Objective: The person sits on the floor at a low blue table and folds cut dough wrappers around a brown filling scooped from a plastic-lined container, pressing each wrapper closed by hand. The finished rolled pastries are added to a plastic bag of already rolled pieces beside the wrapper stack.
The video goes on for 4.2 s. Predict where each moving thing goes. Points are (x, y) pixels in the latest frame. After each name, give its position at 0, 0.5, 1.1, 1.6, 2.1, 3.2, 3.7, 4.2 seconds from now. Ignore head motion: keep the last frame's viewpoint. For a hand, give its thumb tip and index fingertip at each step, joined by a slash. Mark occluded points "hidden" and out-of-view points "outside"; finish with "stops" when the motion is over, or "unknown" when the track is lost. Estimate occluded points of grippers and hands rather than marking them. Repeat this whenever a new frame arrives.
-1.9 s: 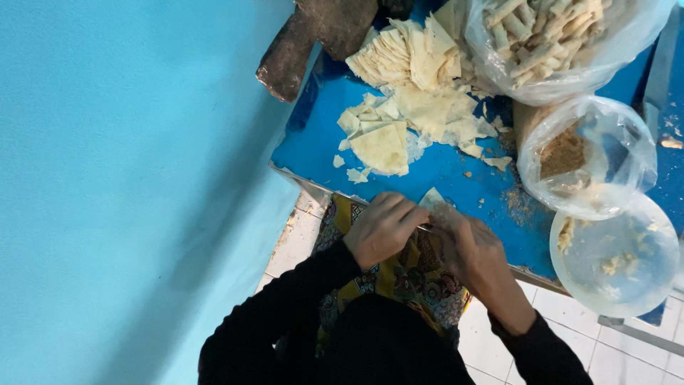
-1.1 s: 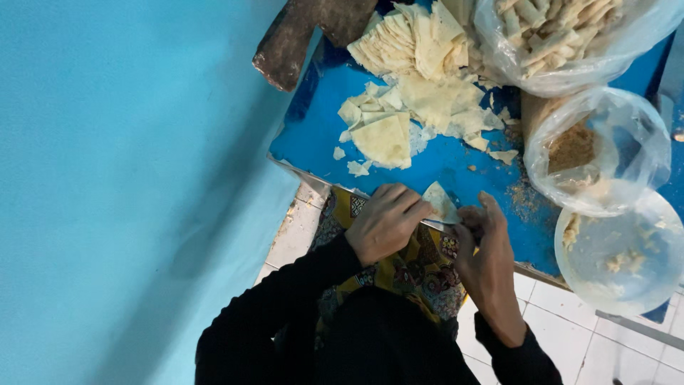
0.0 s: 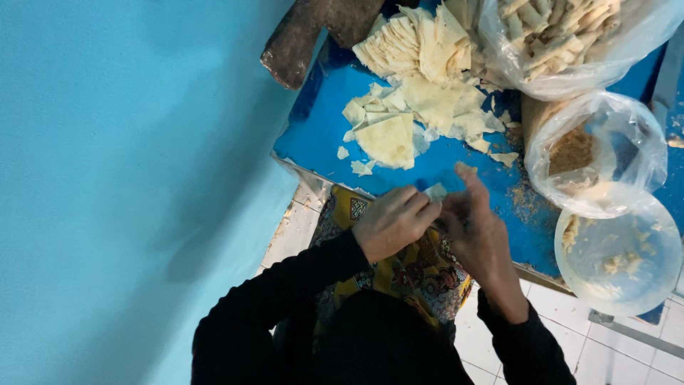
pale dough wrapper: hidden hidden hidden hidden hidden (388, 141) (399, 145) (428, 206)
left hand: (426, 216)/(431, 206) (429, 205)/(425, 204) (422, 207)/(423, 202) (412, 217)/(416, 199) (399, 183)/(397, 154) (390, 142)/(381, 127) (387, 147)/(377, 131) (415, 218)/(418, 200)
right hand: (444, 212)/(460, 168) (440, 212)/(450, 165) (441, 210)/(451, 171) (443, 225)/(442, 190) (443, 198)/(448, 165) (397, 148)/(420, 100) (413, 143)/(442, 98) (435, 225)/(453, 185)

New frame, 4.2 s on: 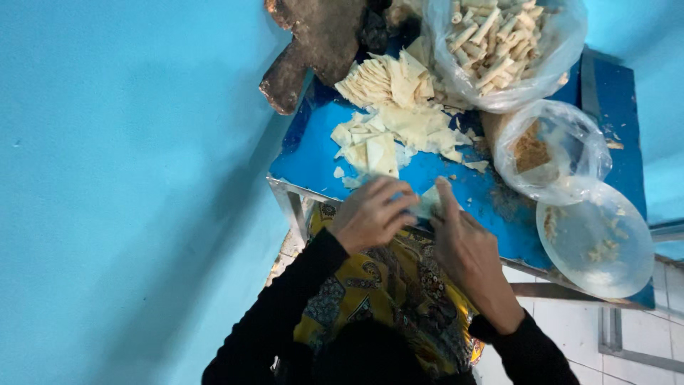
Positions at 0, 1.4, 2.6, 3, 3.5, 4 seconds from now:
lavender plastic cup: hidden (600, 230) outside (647, 150) stops
left hand: (417, 214)/(417, 196) (420, 229)/(419, 217) (417, 230)/(412, 221) (419, 232)/(416, 217) (519, 257)/(512, 242) (540, 249)/(526, 229)
right hand: (436, 223)/(447, 179) (480, 216)/(449, 184) (679, 186)/outside (656, 170)/(654, 114) (594, 245)/(560, 214) (582, 276)/(548, 261)

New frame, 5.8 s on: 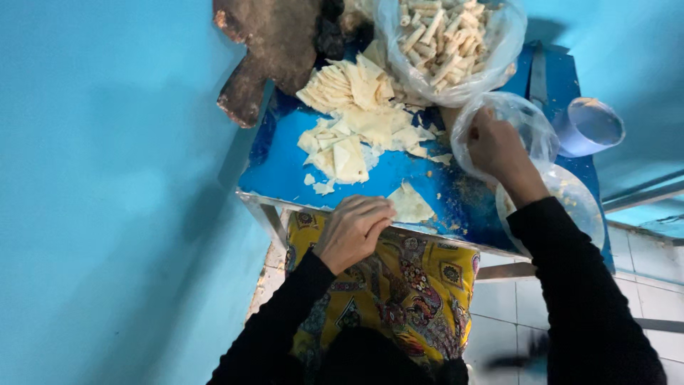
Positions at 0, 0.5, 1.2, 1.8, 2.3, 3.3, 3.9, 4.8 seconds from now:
pale dough wrapper: (409, 205) (409, 205) (412, 205) (415, 205) (410, 202) (416, 202) (411, 193) (407, 191)
left hand: (388, 218)/(392, 212) (389, 212)/(378, 212) (398, 212)/(391, 213) (397, 224)/(403, 215) (395, 224)/(399, 216) (400, 205)/(400, 209) (395, 208)/(396, 201) (408, 204)/(391, 171)
right hand: (457, 121)/(467, 109) (421, 194)/(428, 179) (432, 207)/(437, 189) (433, 211)/(435, 183) (426, 204)/(430, 180) (418, 211)/(422, 184) (419, 206)/(418, 179) (411, 215)/(412, 156)

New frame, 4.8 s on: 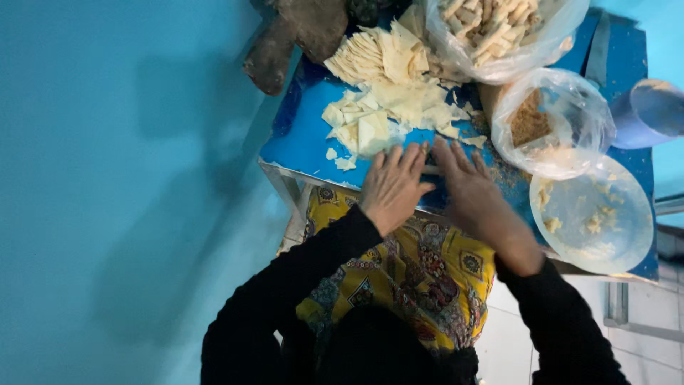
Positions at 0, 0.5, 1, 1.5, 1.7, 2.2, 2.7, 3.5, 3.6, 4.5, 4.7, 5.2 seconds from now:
pale dough wrapper: hidden (373, 136) (365, 125) (461, 119) (423, 183) (427, 192) (419, 191) stops
left hand: (430, 185)/(416, 148) (376, 146)/(371, 136) (358, 132)/(356, 116) (355, 136)/(357, 117) (386, 170)/(395, 154) (414, 209)/(419, 189) (406, 205)/(398, 191) (400, 193)/(395, 186) (399, 192)/(392, 184) (394, 189)/(386, 190) (402, 193)/(395, 193) (405, 214)/(411, 195)
right hand: (432, 196)/(440, 132) (509, 86)/(535, 29) (369, 146)/(379, 96) (467, 110)/(500, 66) (431, 201)/(429, 154) (460, 198)/(431, 166) (455, 182)/(433, 158) (508, 122)/(512, 117) (504, 122)/(511, 117) (444, 201)/(445, 189) (445, 199)/(454, 183) (445, 193)/(442, 175)

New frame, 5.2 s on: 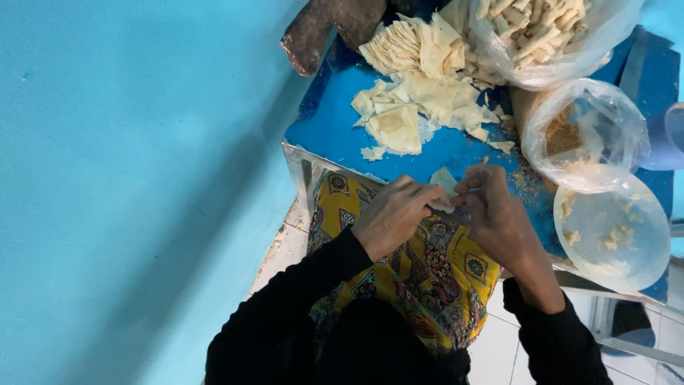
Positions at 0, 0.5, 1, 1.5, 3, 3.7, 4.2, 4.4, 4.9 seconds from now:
left hand: (425, 213)/(435, 194) (426, 196)/(430, 194) (433, 194)/(434, 190) (445, 184)/(441, 181) (396, 124)/(386, 114) (391, 130)/(388, 99) (400, 126)/(401, 108) (394, 116)/(397, 100) (411, 116)/(398, 99)
right hand: (471, 196)/(471, 178) (449, 196)/(452, 166) (451, 205)/(460, 178) (460, 192)/(462, 163) (550, 77)/(564, 48) (406, 122)/(412, 76) (416, 116)/(426, 66) (410, 124)/(427, 71) (412, 118)/(434, 78)

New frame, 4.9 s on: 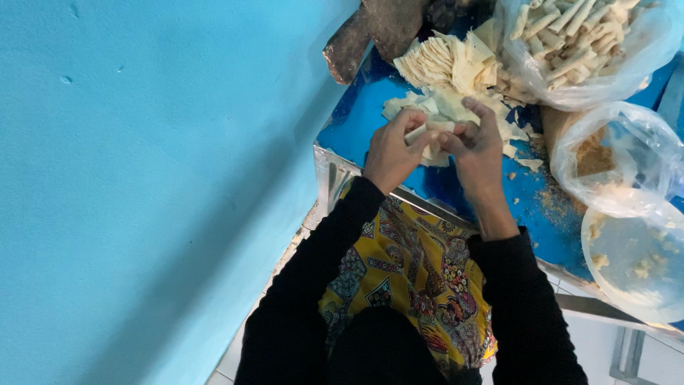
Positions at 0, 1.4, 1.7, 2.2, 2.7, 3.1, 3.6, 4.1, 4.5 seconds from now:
pale dough wrapper: (431, 136) (473, 177) (469, 180) (479, 190) (478, 203) (472, 203) (474, 204) (474, 204) (470, 202)
left hand: (438, 128)/(427, 112) (459, 157)/(463, 150) (467, 175)/(468, 177) (438, 164)/(440, 152) (452, 222)/(458, 208) (451, 215)/(453, 209) (448, 215)/(449, 209) (455, 207)/(443, 199) (451, 208)/(442, 203)
right hand: (439, 131)/(463, 94) (491, 173)/(505, 141) (482, 184)/(511, 146) (490, 199)/(517, 161) (491, 211)/(467, 183) (493, 207)/(487, 189) (576, 148)/(582, 137) (526, 174)/(539, 163) (477, 228)/(479, 200)

